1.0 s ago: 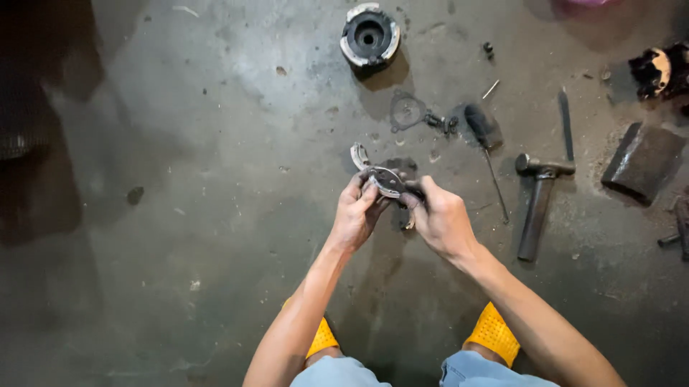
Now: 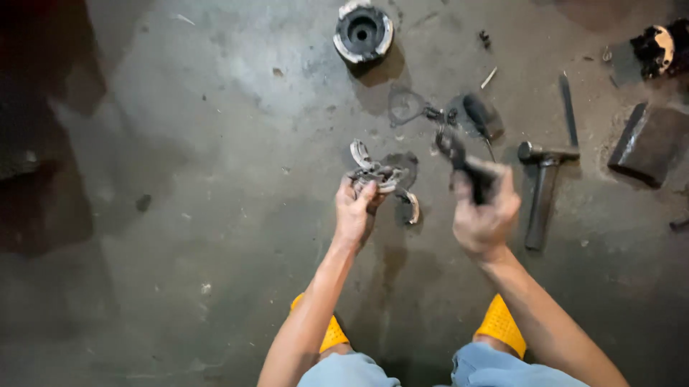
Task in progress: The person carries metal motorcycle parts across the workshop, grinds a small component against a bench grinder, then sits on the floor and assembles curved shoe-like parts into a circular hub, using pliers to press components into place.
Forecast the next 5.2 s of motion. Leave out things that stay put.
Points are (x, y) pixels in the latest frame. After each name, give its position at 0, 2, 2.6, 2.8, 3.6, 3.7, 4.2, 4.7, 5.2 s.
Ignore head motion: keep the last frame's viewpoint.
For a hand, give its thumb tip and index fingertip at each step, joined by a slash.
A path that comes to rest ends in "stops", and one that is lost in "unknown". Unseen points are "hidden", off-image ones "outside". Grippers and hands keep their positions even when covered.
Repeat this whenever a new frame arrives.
dark metal pliers: (463, 163) (444, 177) (557, 171) (469, 170) (489, 197) stops
curved clutch shoe: (375, 180) (395, 177) (393, 181) (398, 183) (397, 194) (397, 194) (389, 194) (395, 186) (406, 177)
left hand: (375, 182)/(367, 173) (391, 183)/(388, 169) (392, 182)/(388, 164) (405, 179)/(394, 166) (388, 187)/(385, 172) (386, 185)/(383, 170) (370, 183)/(380, 173) (376, 183)/(385, 172) (396, 184)/(400, 176)
right hand: (454, 175)/(457, 173) (457, 196)/(461, 182) (539, 191)/(533, 166) (467, 180)/(477, 178) (439, 167)/(428, 184) (444, 174)/(431, 185) (420, 186)/(418, 191) (403, 202)/(406, 168) (416, 193)/(413, 185)

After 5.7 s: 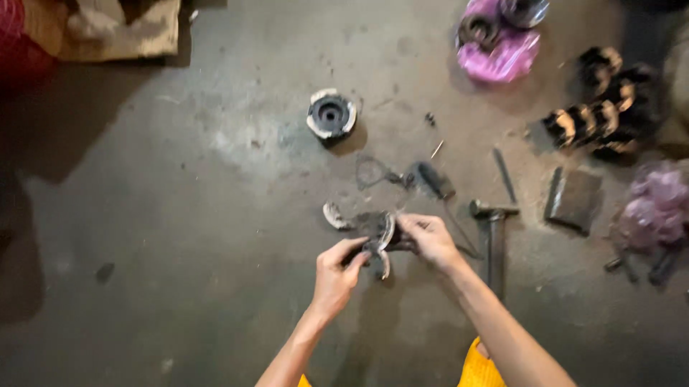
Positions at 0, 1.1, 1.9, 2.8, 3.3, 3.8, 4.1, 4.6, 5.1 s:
curved clutch shoe: (384, 232) (351, 236) (342, 241) (343, 246) hidden hidden hidden hidden hidden
round dark clutch hub plate: (368, 227) (368, 227) (357, 217) (358, 223) (361, 224) (359, 225) (360, 224) stops
left hand: (366, 256)/(368, 242) (363, 250)/(361, 242) (343, 254)/(347, 238) (353, 255)/(348, 238) (368, 251)/(363, 231) (370, 254)/(364, 231) (372, 251)/(363, 230) (368, 236)/(369, 223) (363, 229)/(362, 228)
right hand: (401, 219)/(389, 224) (380, 219)/(386, 215) (377, 219)/(379, 214) (375, 231)/(388, 226) (382, 231)/(388, 225) (381, 229)/(385, 224) (412, 195)/(416, 188) (398, 209)/(402, 213) (368, 233)/(376, 231)

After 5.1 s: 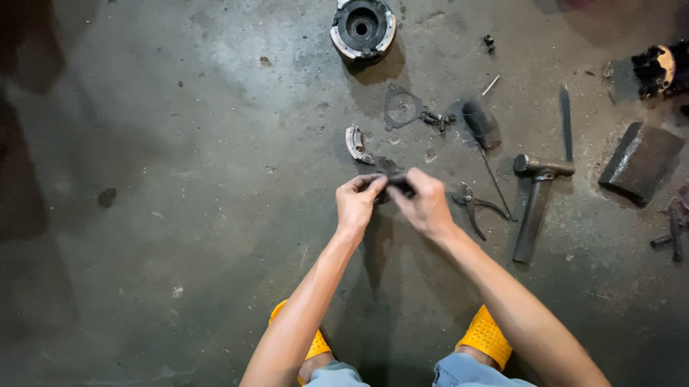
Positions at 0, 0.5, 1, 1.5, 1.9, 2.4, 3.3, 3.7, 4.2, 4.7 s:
curved clutch shoe: hidden (356, 200) (353, 197) (353, 197) (354, 197) (352, 195) (347, 192) (339, 190) (356, 186) (348, 179)
curved clutch shoe: (355, 145) (355, 145) (355, 145) (355, 145) (355, 145) (355, 145) (355, 145) (355, 145) (355, 145) (364, 159)
curved clutch shoe: (412, 190) (412, 190) (412, 190) (412, 190) (412, 190) (412, 190) (412, 190) (412, 190) (415, 197) (377, 210)
round dark clutch hub plate: (383, 174) (377, 178) (378, 177) (378, 177) (378, 177) (377, 174) (371, 174) (367, 176) (380, 178) (366, 189)
left hand: (382, 181)/(380, 178) (368, 213)/(358, 195) (369, 210)/(362, 199) (387, 188)/(390, 191) (371, 194)/(364, 182) (357, 206)/(358, 196) (359, 207)/(353, 187) (344, 204)/(355, 193) (354, 191)/(347, 164) (371, 220)/(355, 165)
right hand: (387, 187)/(397, 185) (387, 167)/(394, 164) (450, 119)/(450, 116) (393, 197)/(396, 183) (395, 185)/(402, 174) (391, 194)/(395, 183) (376, 174)/(378, 167) (360, 173)/(361, 172) (404, 193)/(412, 203) (371, 153)/(355, 143)

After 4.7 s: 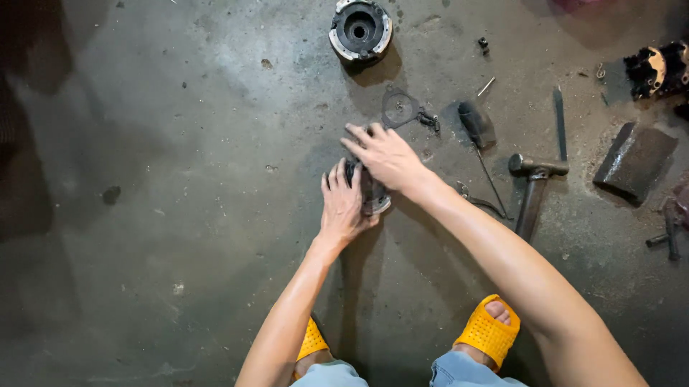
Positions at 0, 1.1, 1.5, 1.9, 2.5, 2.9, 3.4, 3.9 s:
curved clutch shoe: (366, 157) (385, 166) hidden hidden hidden hidden hidden hidden
round dark clutch hub plate: (368, 187) (374, 186) (370, 189) (372, 185) (368, 184) (390, 192) (390, 192) (394, 196)
left hand: (373, 218)/(357, 163) (365, 216)/(355, 165) (338, 211)/(335, 176) (326, 196)/(326, 177) (390, 209)/(368, 137) (407, 239)/(383, 139) (412, 237)/(387, 151) (413, 236)/(390, 150)
right hand: (373, 152)/(358, 142) (394, 176)/(408, 174) (371, 214)/(349, 168) (367, 207)/(357, 155) (406, 220)/(402, 142) (406, 224)/(390, 152) (397, 216)/(401, 150) (411, 198)/(393, 161)

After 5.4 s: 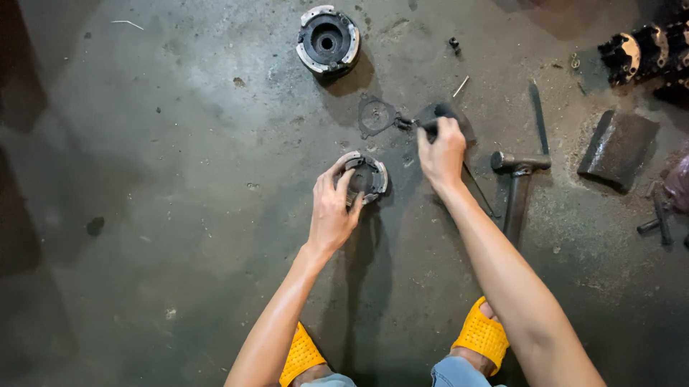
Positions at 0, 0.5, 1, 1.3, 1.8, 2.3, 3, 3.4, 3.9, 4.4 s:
small black coil spring: (420, 125) (375, 190) (357, 196) hidden hidden hidden (365, 189) (365, 194) (351, 195) hidden
left hand: (361, 195)/(353, 171) (372, 199)/(372, 190) (362, 200)/(358, 196) (363, 201)/(360, 193) (363, 207)/(340, 174) (351, 202)/(351, 184) (363, 198)/(364, 192) (360, 199)/(360, 195) (356, 198)/(353, 194) (361, 193)/(349, 174)
right hand: (420, 133)/(429, 129) (385, 195)/(382, 191) (391, 177)/(392, 170) (380, 184)/(388, 166) (372, 184)/(375, 159) (365, 186)/(366, 184) (370, 193)/(368, 188) (372, 194)/(373, 187) (408, 171)/(408, 162) (375, 186)/(391, 170)

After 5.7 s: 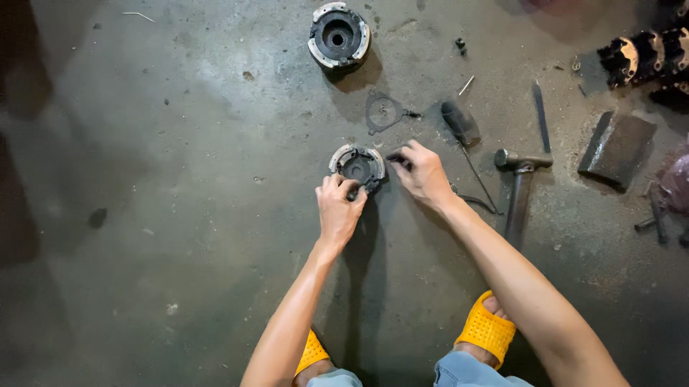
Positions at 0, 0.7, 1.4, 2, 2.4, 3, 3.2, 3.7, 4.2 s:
round dark clutch hub plate: (357, 170) (358, 189) (361, 167) (361, 166) (364, 166) (385, 181) stops
thin metal hook rod: (480, 181) (480, 181) (480, 181) (480, 181) (480, 181) (431, 180) (414, 180) (399, 185) (391, 197)
small black coil spring: (412, 114) (412, 114) (374, 178) (363, 181) hidden hidden hidden hidden hidden
left hand: (363, 188)/(359, 188) (374, 210)/(346, 167) (369, 189)/(370, 181) (372, 184)/(366, 184) (373, 195)/(351, 161) (388, 207)/(372, 153) (362, 188)/(340, 159) (375, 187)/(364, 157) (379, 187)/(365, 170)
right hand: (393, 166)/(395, 161) (394, 159)/(400, 156) (380, 180)/(388, 176) (381, 171)/(396, 161) (407, 162)/(415, 147) (441, 189)/(447, 175) (419, 181)/(426, 179) (402, 188)/(405, 187) (395, 198)/(394, 198)

